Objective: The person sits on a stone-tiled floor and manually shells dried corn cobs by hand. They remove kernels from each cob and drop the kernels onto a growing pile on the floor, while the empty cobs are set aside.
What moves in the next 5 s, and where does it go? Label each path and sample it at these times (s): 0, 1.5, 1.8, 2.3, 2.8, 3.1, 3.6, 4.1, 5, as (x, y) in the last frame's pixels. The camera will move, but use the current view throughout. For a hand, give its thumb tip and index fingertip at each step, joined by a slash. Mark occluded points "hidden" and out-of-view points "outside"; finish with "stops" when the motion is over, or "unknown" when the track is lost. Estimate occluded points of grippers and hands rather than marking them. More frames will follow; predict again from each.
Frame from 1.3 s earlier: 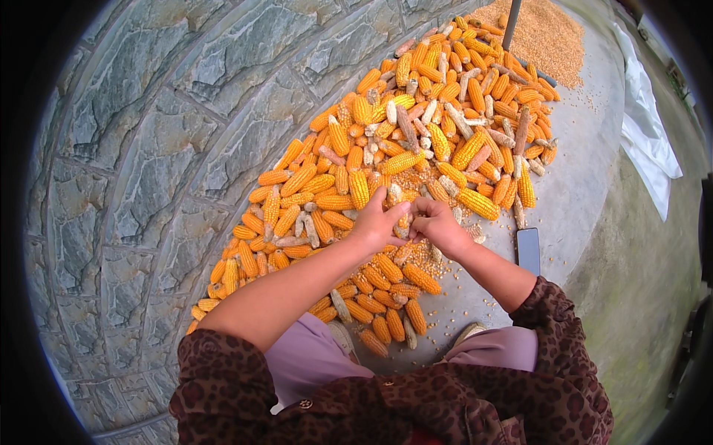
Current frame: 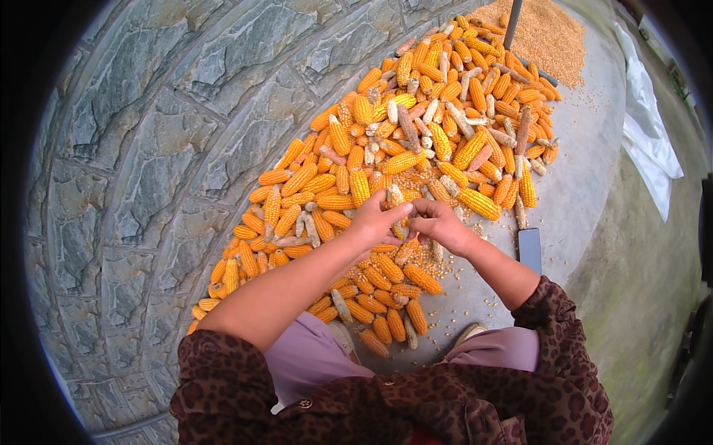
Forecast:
partly shelled yellow corn cob: (398, 209) (403, 198) (405, 197) (408, 197) (402, 205) (403, 207) (401, 208) (397, 205) (395, 205)
left hand: (411, 204)/(382, 192) (394, 177)/(409, 203) (394, 176)/(403, 196) (398, 176)/(408, 201) (395, 186)/(404, 215) (395, 187)/(400, 213) (393, 189)/(395, 216) (388, 188)/(395, 209) (386, 186)/(397, 209)
right hand: (410, 224)/(408, 223) (412, 203)/(403, 198) (413, 205)/(408, 209) (418, 203)/(409, 209) (424, 199)/(420, 211) (426, 201)/(426, 209) (421, 202)/(421, 207) (416, 201)/(416, 206) (413, 200)/(408, 196)

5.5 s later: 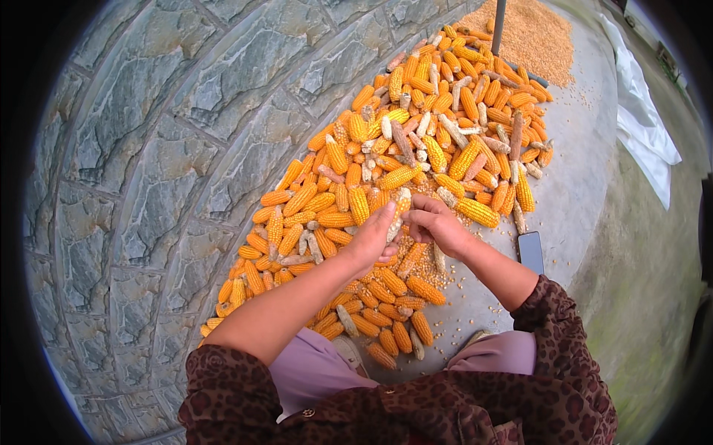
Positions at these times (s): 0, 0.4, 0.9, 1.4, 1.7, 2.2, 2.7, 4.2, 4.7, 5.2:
right hand: (406, 216)/(402, 214) (412, 215)/(411, 215) (413, 214)/(410, 212) (411, 214)/(402, 206) (413, 201)/(405, 202) (411, 205)/(411, 209) (414, 208)/(406, 203) (415, 208)/(409, 208) (415, 201)/(410, 205) (412, 210)/(410, 215)

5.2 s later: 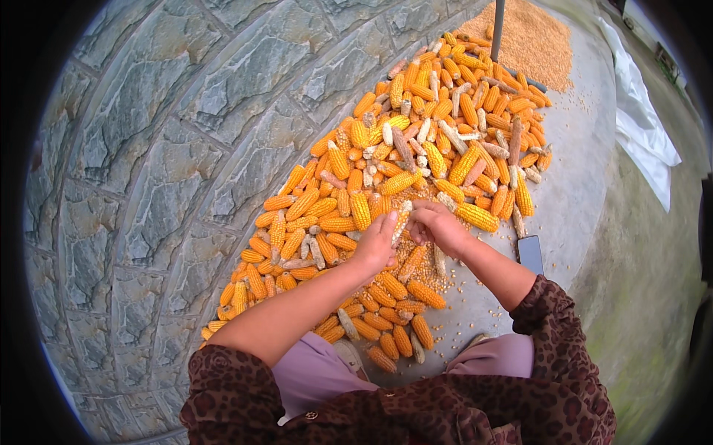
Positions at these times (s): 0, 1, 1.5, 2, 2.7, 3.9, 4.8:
partly shelled yellow corn cob: (401, 221) (401, 223) (403, 223) (399, 222) (398, 204) (408, 215) (406, 212)
left hand: (393, 212)/(401, 225) (395, 211)/(405, 229) (400, 217)/(405, 230) (391, 212)/(404, 229) (388, 196)/(391, 216) (403, 215)/(401, 233) (396, 202)/(397, 227)
right hand: (413, 215)/(411, 219) (405, 216)/(405, 223) (411, 221)/(403, 222) (402, 210)/(404, 221) (411, 209)/(402, 200) (409, 231)/(411, 200) (410, 232)/(413, 197)

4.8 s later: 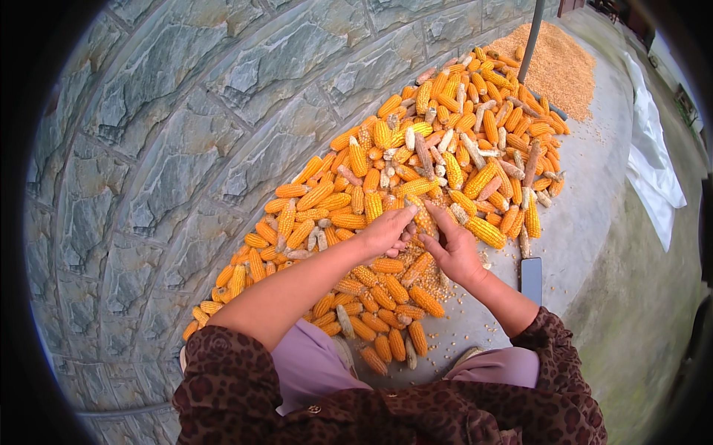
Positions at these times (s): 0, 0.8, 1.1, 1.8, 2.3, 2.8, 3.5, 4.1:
left hand: (414, 207)/(412, 231) (419, 207)/(418, 229) (419, 215)/(415, 233) (420, 217)/(415, 235) (423, 220)/(416, 236) (421, 221)/(417, 238) (417, 221)/(414, 237) (416, 215)/(411, 236)
right hand: (423, 238)/(431, 205) (441, 219)/(429, 203) (431, 225)/(428, 202) (432, 223)/(428, 204) (438, 218)/(428, 206) (433, 220)/(428, 203) (424, 229)/(425, 202) (420, 235)/(425, 202)

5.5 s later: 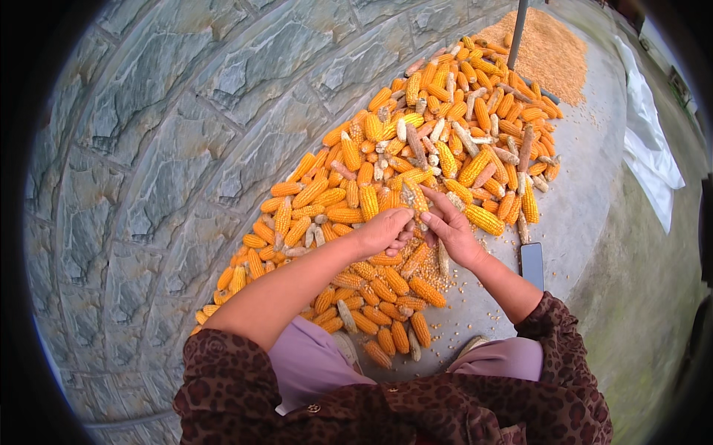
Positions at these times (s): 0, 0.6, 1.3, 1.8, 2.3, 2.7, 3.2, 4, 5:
partly shelled yellow corn cob: (416, 202) (415, 204) (421, 207) (423, 204) (424, 202) (419, 207) (420, 206) (415, 214) (415, 221)
left hand: (413, 213)/(408, 232) (413, 215)/(409, 232) (418, 222)/(414, 238) (421, 220)/(418, 237) (417, 216)/(407, 230) (415, 221)/(406, 231) (415, 214)/(406, 224) (411, 219)/(400, 230) (403, 212)/(398, 211)
right hand: (423, 217)/(420, 190) (425, 213)/(423, 193) (425, 220)/(420, 195) (427, 217)/(418, 204) (420, 226)/(418, 211) (416, 234)/(416, 219) (418, 230)/(419, 222) (417, 239)/(425, 237) (437, 203)/(428, 214)

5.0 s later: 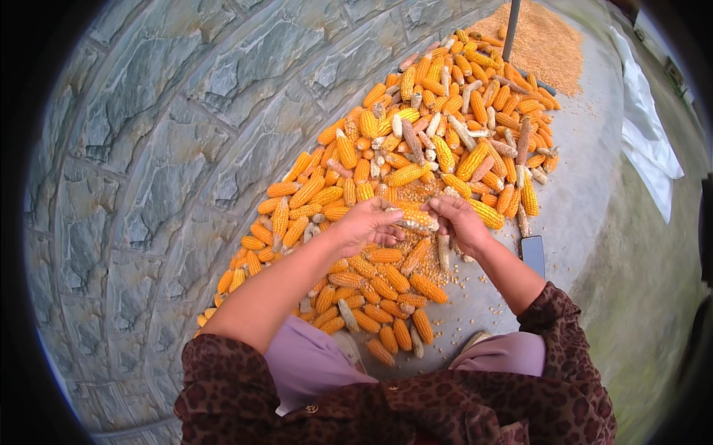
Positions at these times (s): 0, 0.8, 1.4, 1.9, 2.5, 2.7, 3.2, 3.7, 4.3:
partly shelled yellow corn cob: (412, 218) (400, 215) (412, 220) (406, 223) (401, 227) (406, 231) (406, 230) stops
left hand: (400, 210)/(395, 208) (385, 189)/(403, 232) (399, 199)/(414, 232) (394, 204)/(403, 235) (390, 209)/(403, 235) (394, 212)/(406, 238) (398, 211)/(403, 236) (394, 204)/(398, 231) (404, 207)/(386, 223)
right hand: (434, 199)/(426, 210) (421, 206)/(415, 218) (427, 217)/(422, 219) (422, 221)/(419, 222) (415, 224)/(410, 228) (415, 225)/(411, 230) (421, 223)/(419, 225) (422, 213)/(415, 219) (416, 216)/(410, 224)

